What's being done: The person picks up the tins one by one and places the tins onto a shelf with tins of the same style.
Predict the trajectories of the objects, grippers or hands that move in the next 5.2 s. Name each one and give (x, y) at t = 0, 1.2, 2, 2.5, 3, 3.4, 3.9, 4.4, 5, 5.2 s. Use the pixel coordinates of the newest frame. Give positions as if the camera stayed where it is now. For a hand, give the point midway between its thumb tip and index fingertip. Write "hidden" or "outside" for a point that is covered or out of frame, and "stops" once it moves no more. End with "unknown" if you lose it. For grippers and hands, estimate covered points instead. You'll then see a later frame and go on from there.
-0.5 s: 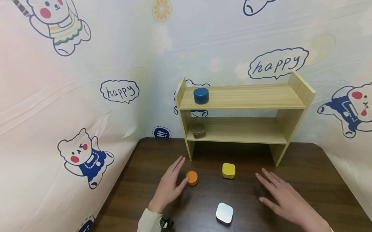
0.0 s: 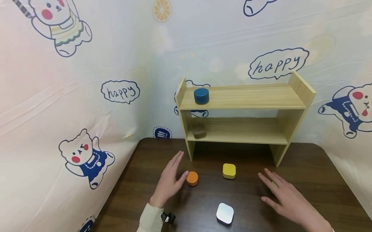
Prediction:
left hand: (180, 163) (181, 150) (178, 141) (177, 138) (178, 137) (181, 135) stops
right hand: (254, 186) (258, 187) (259, 186) (261, 187) (263, 187) (265, 187) (267, 185) (268, 187) (263, 192) (263, 192)

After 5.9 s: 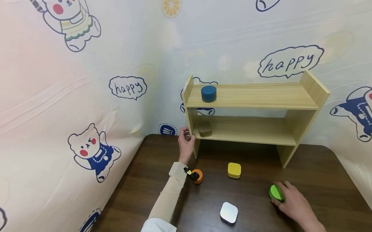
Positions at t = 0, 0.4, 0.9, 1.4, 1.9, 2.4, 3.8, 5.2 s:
green round tin: (276, 193) (275, 192) (277, 193) (276, 189) (275, 185) (271, 182) (265, 170) (261, 153)
right hand: (268, 194) (267, 193) (268, 193) (266, 189) (265, 184) (261, 182) (255, 169) (251, 154)

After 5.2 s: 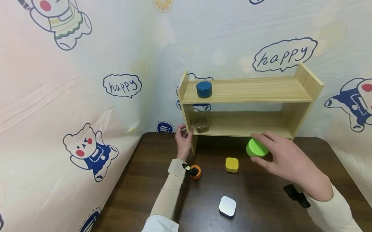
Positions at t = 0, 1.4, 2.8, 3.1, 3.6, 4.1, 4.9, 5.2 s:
green round tin: (257, 148) (253, 130) (251, 117) (249, 113) (238, 114) (237, 107) (238, 92) (239, 84)
right hand: (247, 149) (243, 131) (241, 118) (239, 114) (228, 115) (228, 110) (228, 93) (229, 85)

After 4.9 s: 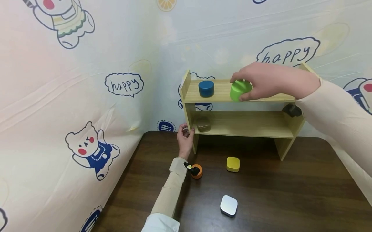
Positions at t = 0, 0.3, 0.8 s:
green round tin: (241, 91) (241, 83) (243, 82)
right hand: (230, 92) (232, 84) (234, 81)

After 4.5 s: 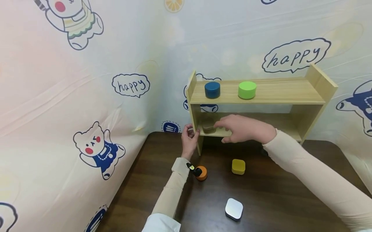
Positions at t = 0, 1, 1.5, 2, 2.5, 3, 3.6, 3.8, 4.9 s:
orange round tin: (201, 173) (201, 173) (201, 173) (201, 173) (201, 173) (201, 172) (202, 174) (202, 173) (208, 167)
right hand: (213, 135) (201, 153) (198, 161) (194, 166) (193, 169) (193, 174) (195, 177) (196, 177) (200, 169)

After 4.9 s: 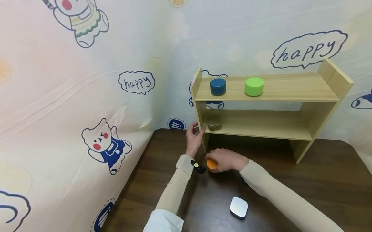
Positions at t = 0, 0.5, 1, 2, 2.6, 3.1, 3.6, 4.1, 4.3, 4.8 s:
orange round tin: (213, 165) (220, 162) (227, 157) (241, 143) (248, 133) (256, 124) (263, 115) (277, 95) (278, 90) (292, 80)
right hand: (204, 167) (212, 163) (219, 158) (232, 144) (239, 134) (245, 127) (252, 116) (264, 96) (267, 91) (284, 78)

